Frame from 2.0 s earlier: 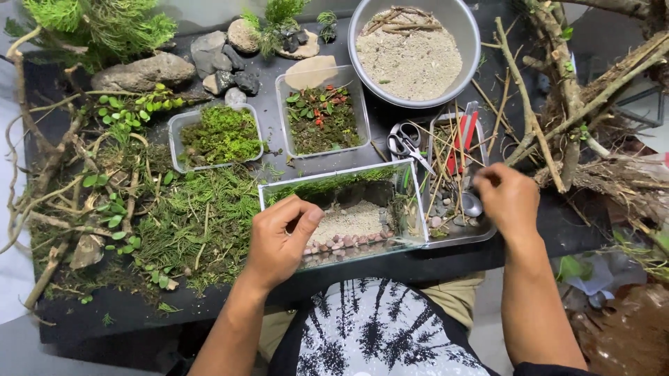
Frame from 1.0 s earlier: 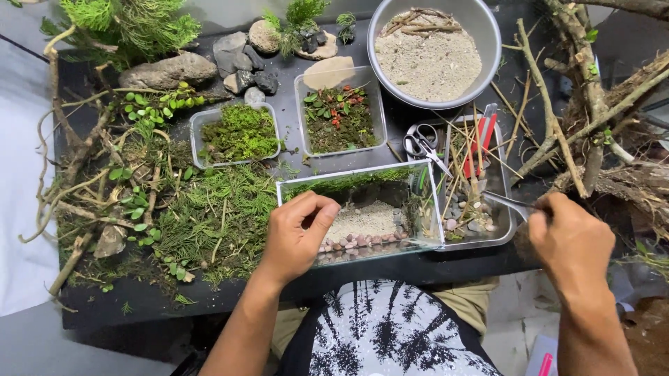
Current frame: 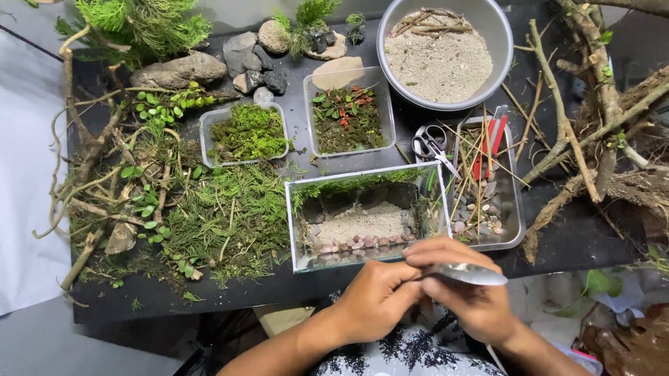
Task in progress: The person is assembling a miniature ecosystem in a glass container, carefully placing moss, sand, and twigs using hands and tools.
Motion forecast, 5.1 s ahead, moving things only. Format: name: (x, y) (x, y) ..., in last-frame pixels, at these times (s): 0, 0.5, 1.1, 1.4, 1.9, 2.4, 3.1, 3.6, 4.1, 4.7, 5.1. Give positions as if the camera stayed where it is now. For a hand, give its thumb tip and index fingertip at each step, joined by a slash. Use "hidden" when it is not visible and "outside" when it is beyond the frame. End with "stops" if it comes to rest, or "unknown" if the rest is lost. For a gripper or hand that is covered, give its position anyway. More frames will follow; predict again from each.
metal spoon: (455, 273) (520, 113) (468, 64) (456, 69) (440, 72) (460, 66) (487, 68) (391, 204) (337, 233) (345, 225) (336, 230)
left hand: (429, 280)/(424, 308) (341, 177)/(343, 174) (337, 147)/(332, 154) (339, 148)/(330, 155) (339, 147)/(330, 155) (339, 147)/(330, 157) (338, 147)/(330, 153) (333, 146)/(329, 164) stops
right hand: (424, 282)/(412, 265) (523, 134)/(507, 141) (498, 66)/(504, 58) (488, 63)/(489, 69) (459, 60)/(465, 75) (482, 63)/(475, 64) (506, 63)/(506, 60) (413, 192)/(401, 193) (356, 215)/(356, 216) (370, 208)/(371, 209) (357, 217)/(361, 218)

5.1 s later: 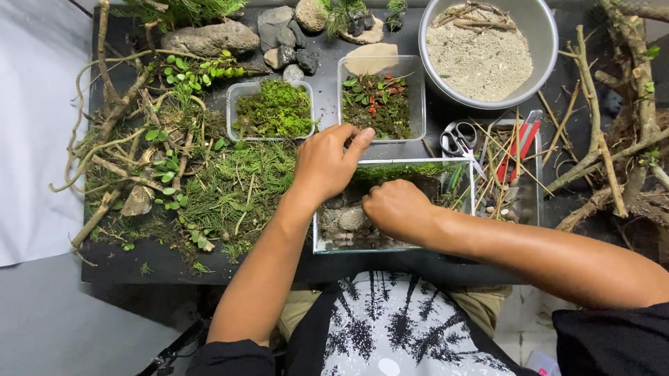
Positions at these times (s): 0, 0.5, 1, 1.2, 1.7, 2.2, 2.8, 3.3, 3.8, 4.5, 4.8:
metal spoon: (354, 217) (356, 219) (352, 222) (360, 218) (364, 217) (373, 218) (379, 218) (387, 220) (383, 220) (385, 218) (396, 219)
right hand: (378, 207)/(380, 208) (378, 209)/(381, 210) (375, 209)/(378, 211) (385, 210)/(387, 210) (388, 209)/(389, 208) (397, 209)/(398, 206) (402, 209)/(402, 205) (411, 211)/(410, 207) (406, 210)/(406, 207) (410, 208)/(409, 206) (420, 208)/(419, 207)

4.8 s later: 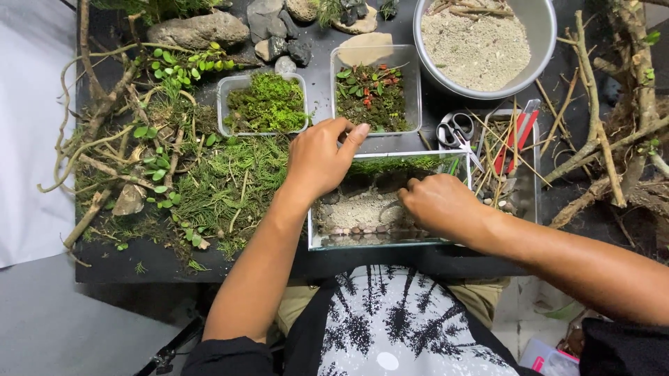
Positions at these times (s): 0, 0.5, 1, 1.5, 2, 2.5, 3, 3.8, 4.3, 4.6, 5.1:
metal spoon: (393, 213) (395, 213) (398, 213) (405, 213) (409, 211) (410, 200) (404, 203) (364, 208) (356, 214) stops
right hand: (418, 202)/(416, 200) (422, 203)/(418, 199) (423, 208)/(422, 203) (425, 205)/(431, 208) (431, 203)/(438, 207) (432, 198)/(436, 201) (430, 199)/(430, 200) (389, 198)/(382, 201) (379, 194)/(377, 205) (379, 201)/(378, 210) (375, 199)/(376, 210)

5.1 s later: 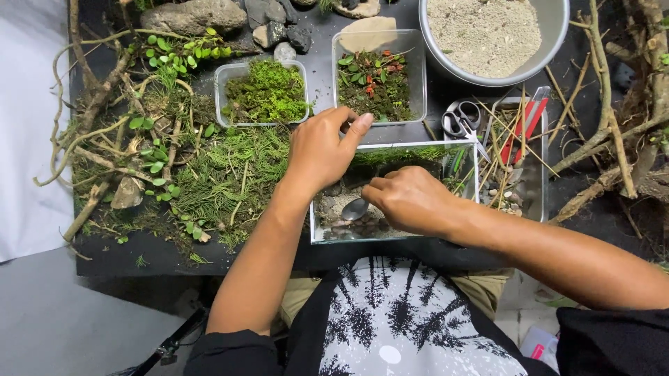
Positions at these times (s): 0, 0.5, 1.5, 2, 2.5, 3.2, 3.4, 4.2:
metal spoon: (356, 209) (355, 206) (356, 210) (354, 204) (354, 207) (354, 204) (352, 209) (366, 193)
right hand: (379, 191)/(380, 202) (379, 190)/(380, 201) (380, 193)/(379, 202) (373, 192)/(377, 200) (378, 192)/(380, 202) (376, 193)/(380, 200) (377, 196)/(379, 203) (393, 178)/(390, 191)

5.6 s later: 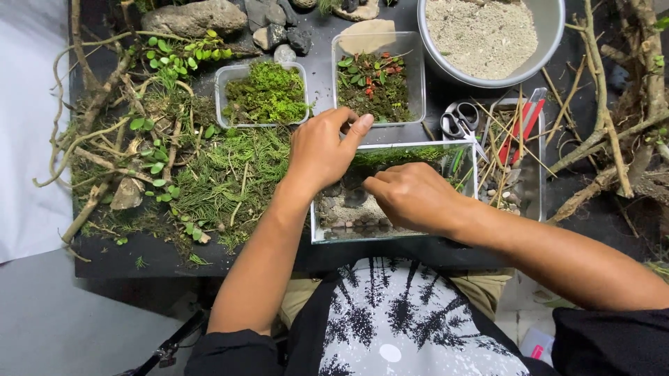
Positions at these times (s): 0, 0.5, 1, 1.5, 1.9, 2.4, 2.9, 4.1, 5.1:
metal spoon: (356, 196) (350, 197) (359, 199) (383, 194) (397, 190) (392, 189) (406, 193) (547, 174) (507, 201)
right hand: (379, 187)/(379, 198) (373, 189)/(369, 196) (391, 184)/(380, 192) (412, 184)/(397, 187) (427, 187)/(415, 189) (424, 187)/(413, 194) (436, 190)/(423, 194) (568, 188)/(576, 185) (509, 196)/(505, 191)

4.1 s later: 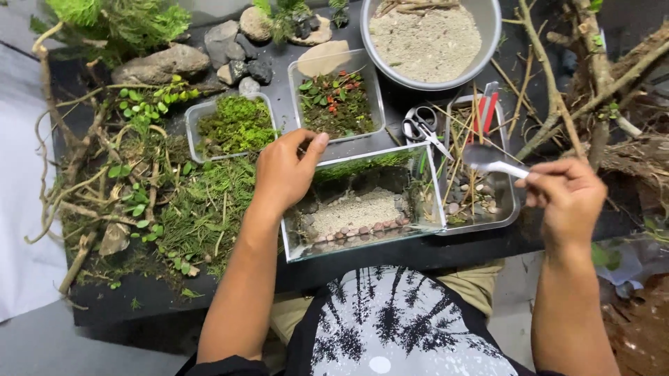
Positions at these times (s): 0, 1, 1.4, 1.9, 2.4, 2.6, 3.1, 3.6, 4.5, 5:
metal spoon: (500, 165) (473, 196) (468, 197) (519, 208) (519, 208) (519, 208) (519, 208) hidden hidden hidden
right hand: (527, 175)/(533, 171) (480, 189)/(476, 185) (464, 193)/(466, 183) (440, 192)/(435, 176) (447, 171)/(449, 159) (424, 174)/(431, 150) (426, 177)/(426, 149) (458, 161)/(465, 153) (467, 173)/(481, 154) (476, 165)/(475, 160)

